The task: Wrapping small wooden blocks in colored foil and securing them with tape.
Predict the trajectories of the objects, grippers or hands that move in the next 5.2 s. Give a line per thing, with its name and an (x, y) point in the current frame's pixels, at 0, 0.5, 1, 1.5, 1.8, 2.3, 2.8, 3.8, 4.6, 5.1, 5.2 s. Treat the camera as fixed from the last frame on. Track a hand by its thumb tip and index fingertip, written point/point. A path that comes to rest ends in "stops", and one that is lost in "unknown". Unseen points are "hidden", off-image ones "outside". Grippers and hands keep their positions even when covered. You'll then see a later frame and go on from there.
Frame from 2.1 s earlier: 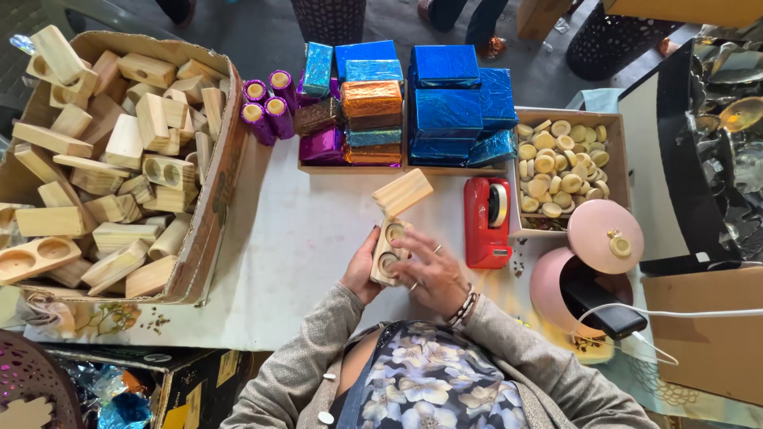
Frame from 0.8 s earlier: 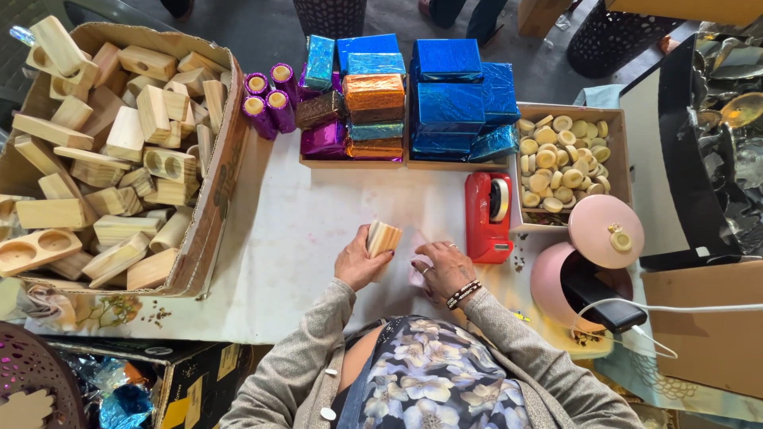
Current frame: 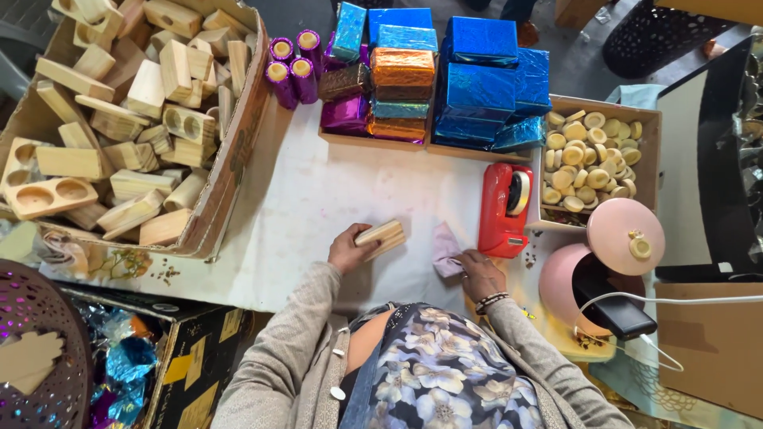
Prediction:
stack of small wooden blocks: (380, 237) (388, 234) (385, 235) (385, 235) (385, 235) (385, 235) (385, 235) (385, 235) (385, 235) (403, 241) (404, 240)
left hand: (378, 244)/(371, 229) (383, 253)/(377, 219) (359, 266)/(326, 238) (347, 273)/(322, 252) (351, 272)/(325, 250) (311, 268)/(302, 245) (229, 225)/(198, 203) (308, 257)/(291, 226) (337, 260)/(324, 237) (394, 259)/(387, 227) (393, 258)/(387, 226)
right hand: (467, 278)/(455, 259) (470, 279)/(461, 259) (470, 276)/(462, 256) (465, 283)/(458, 259) (463, 278)/(450, 255) (453, 269)/(451, 247) (456, 269)/(455, 249) (451, 279)/(452, 257) (455, 284)/(459, 260) stops

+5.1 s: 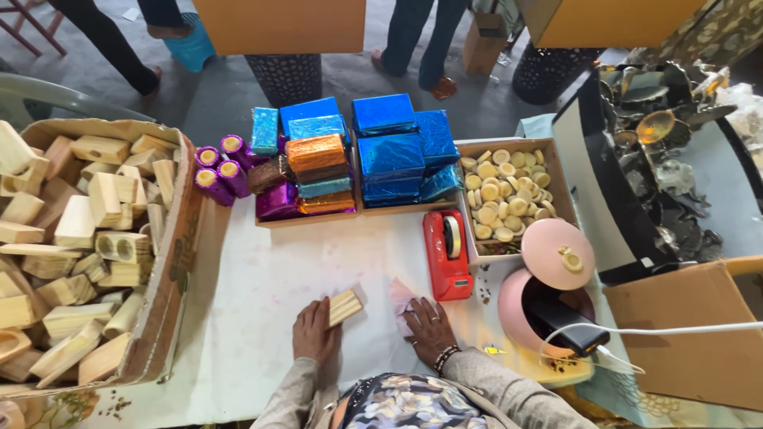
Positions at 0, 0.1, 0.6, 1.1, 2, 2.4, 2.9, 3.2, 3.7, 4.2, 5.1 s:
stack of small wooden blocks: (342, 307) (344, 306) (352, 314) (351, 305) (337, 290) (344, 295) (348, 330) (334, 302) (331, 306) (329, 307) (310, 301)
pink cloth: (402, 303) (402, 303) (408, 296) (365, 322) (365, 322) (365, 322) (365, 322) (372, 299) (389, 294) stops
left hand: (340, 327)/(325, 297) (339, 326)/(326, 295) (351, 332)/(335, 288) (331, 315)/(318, 299) (302, 275)/(328, 266) (307, 276)/(332, 272) (363, 328)/(355, 311) (345, 318)/(331, 296) (334, 321)/(322, 299) (328, 315)/(313, 296) (298, 340)/(295, 329)
right hand: (407, 336)/(406, 311) (411, 335)/(407, 312) (368, 336)/(357, 296) (354, 327)/(364, 302) (365, 286)/(369, 272) (371, 284)/(380, 262) (355, 315)/(349, 287) (388, 322)/(386, 301) (396, 327)/(392, 305) (394, 327)/(389, 305) (397, 314)/(392, 294)

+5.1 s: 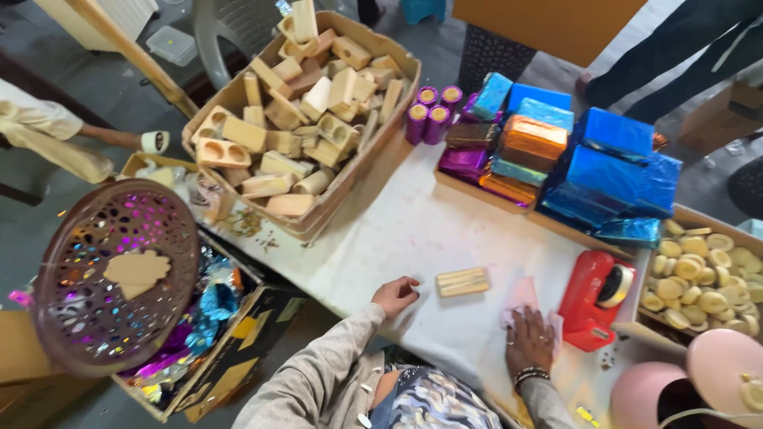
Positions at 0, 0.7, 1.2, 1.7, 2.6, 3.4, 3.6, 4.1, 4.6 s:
blue foil sheet: hidden hidden hidden hidden (263, 275) (289, 297) (298, 296) (322, 278) (378, 266)
orange foil sheet: hidden (225, 258) (225, 258) (225, 258) (240, 279) (241, 267) stops
left hand: (415, 293)/(415, 282) (236, 292)/(219, 269) (236, 284)/(210, 263) (227, 274)/(205, 252) (262, 287)/(254, 281) (234, 286)/(235, 277) (241, 288)/(236, 285) (231, 292)/(221, 287) (246, 294)/(240, 287)
right hand: (509, 330)/(514, 310) (511, 319)/(521, 298) (514, 313)/(521, 294) (514, 311)/(519, 295) (269, 279)/(276, 274) (333, 285)/(332, 283) (340, 279)/(337, 278) (371, 274)/(368, 270) (428, 279)/(426, 275)

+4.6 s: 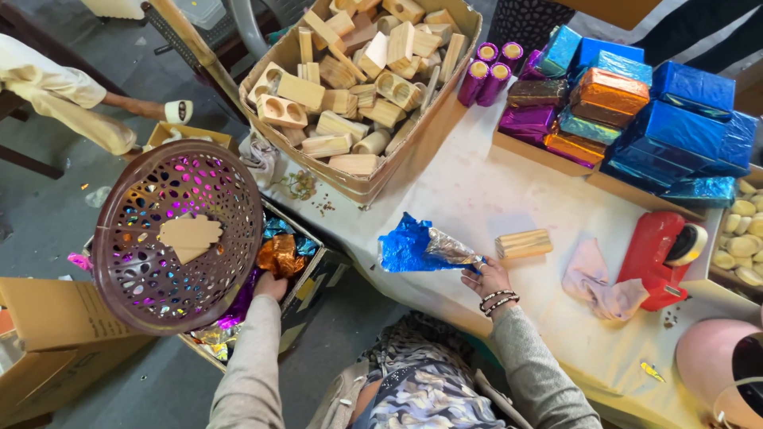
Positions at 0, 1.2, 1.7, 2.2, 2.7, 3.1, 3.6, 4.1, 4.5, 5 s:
stack of small wooden blocks: (523, 244) (523, 244) hidden hidden hidden (520, 265) (605, 254) (611, 261) stops
blue foil sheet: (423, 248) (458, 265) (516, 250) (547, 267) (537, 258) (486, 214) (517, 222) (541, 237) (543, 227) (525, 235)
orange foil sheet: (280, 255) (280, 262) (290, 264) (291, 271) stops
left hand: (286, 278)/(278, 271) (289, 268)/(284, 273) (294, 259)/(277, 254) (540, 266)/(510, 206) (509, 248)/(505, 248) (465, 215)/(457, 219) (500, 226)/(499, 228) (505, 234)/(506, 234) (478, 197)/(477, 187) (526, 279)/(531, 247)
right hand: (477, 260)/(473, 256) (511, 277)/(506, 273) (566, 269)/(562, 265) (554, 274)/(545, 270) (550, 262)/(544, 249) (512, 280)/(521, 254) (575, 260)/(603, 235) (556, 264)/(553, 255) (567, 257)/(567, 246) (541, 273)/(544, 252)

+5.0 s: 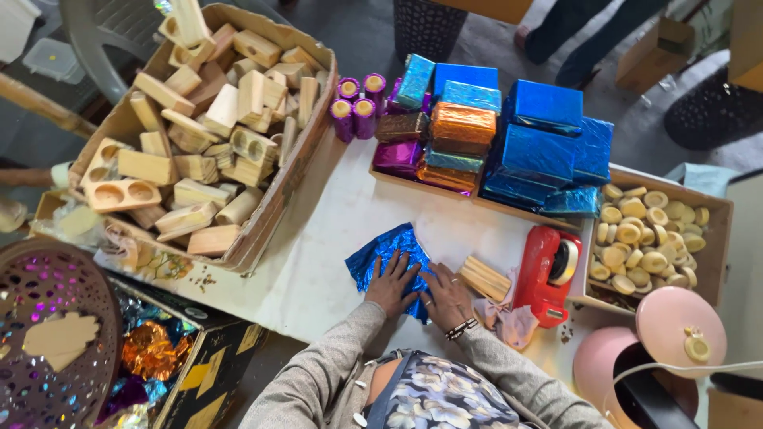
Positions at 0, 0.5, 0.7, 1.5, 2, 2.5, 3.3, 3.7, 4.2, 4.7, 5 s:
blue foil sheet: (390, 265) (379, 287) (362, 292) (154, 320) (183, 303) (154, 342) stops
magenta foil sheet with silver back: (123, 396) (123, 396) (123, 396) (123, 396) (123, 396) (123, 396) (106, 412) (89, 421) (204, 383) (213, 392) (269, 345)
left hand: (417, 297)/(418, 264) (391, 285)/(391, 278) (376, 287)/(376, 279) (189, 312)/(188, 304) (225, 311)/(217, 300) (177, 331)/(168, 325) (142, 418)/(141, 402) (160, 375)/(156, 361) (230, 354)/(215, 334) (179, 344)/(188, 341) (183, 355)/(178, 352)
right hand: (423, 293)/(422, 271) (407, 303)/(412, 274) (407, 301)/(412, 271) (416, 290)/(417, 271) (415, 291)/(418, 272) (416, 287)/(419, 269) (417, 287)/(421, 269) (419, 282)/(423, 265) (227, 389)/(228, 350) (254, 355)/(247, 349) (318, 319)/(309, 304)

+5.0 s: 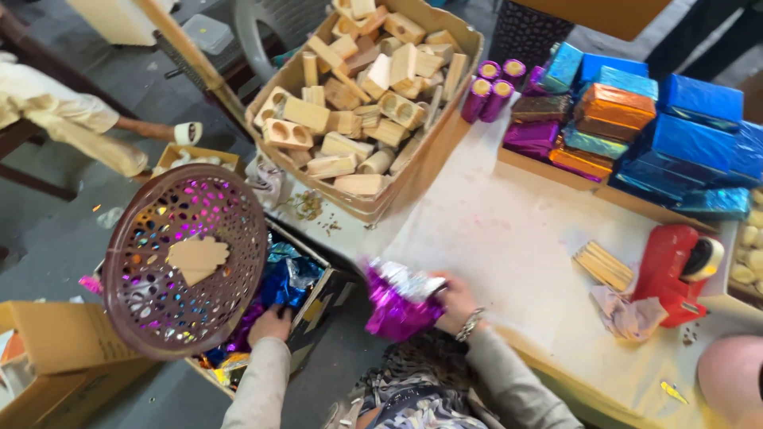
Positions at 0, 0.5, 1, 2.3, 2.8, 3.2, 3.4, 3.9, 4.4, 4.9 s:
magenta foil sheet with silver back: (402, 300) (510, 265) (533, 277) (549, 239) (553, 239) (661, 211) (661, 211) (661, 211) (557, 235) (552, 234)
left hand: (288, 308)/(280, 305) (281, 281)/(278, 288) (497, 296)/(492, 285) (508, 299)/(511, 292) (518, 300)/(523, 271) (519, 299)/(521, 272) (524, 300)/(528, 271) (526, 296)/(526, 268) (533, 294)/(519, 252) (516, 269)/(518, 242)
right hand: (432, 292)/(424, 276) (537, 275)/(533, 265) (544, 272)/(532, 280) (522, 298)/(526, 272) (531, 303)/(535, 277) outside outside (746, 257)/(738, 231) (533, 298)/(536, 271) (533, 297)/(538, 270)

